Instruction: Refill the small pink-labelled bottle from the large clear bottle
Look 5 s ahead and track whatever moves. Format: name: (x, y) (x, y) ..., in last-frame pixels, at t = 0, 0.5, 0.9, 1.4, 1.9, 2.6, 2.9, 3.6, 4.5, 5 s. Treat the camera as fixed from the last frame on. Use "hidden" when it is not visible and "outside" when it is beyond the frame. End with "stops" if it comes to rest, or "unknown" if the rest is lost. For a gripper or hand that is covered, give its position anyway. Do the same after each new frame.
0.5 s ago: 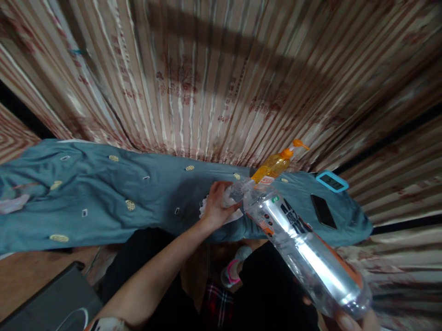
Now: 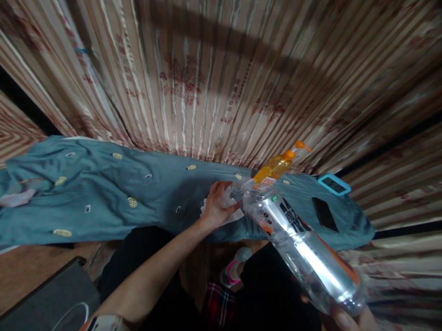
large clear bottle with silver label: hidden (299, 245) (296, 243) (302, 244) (304, 241) (306, 240) stops

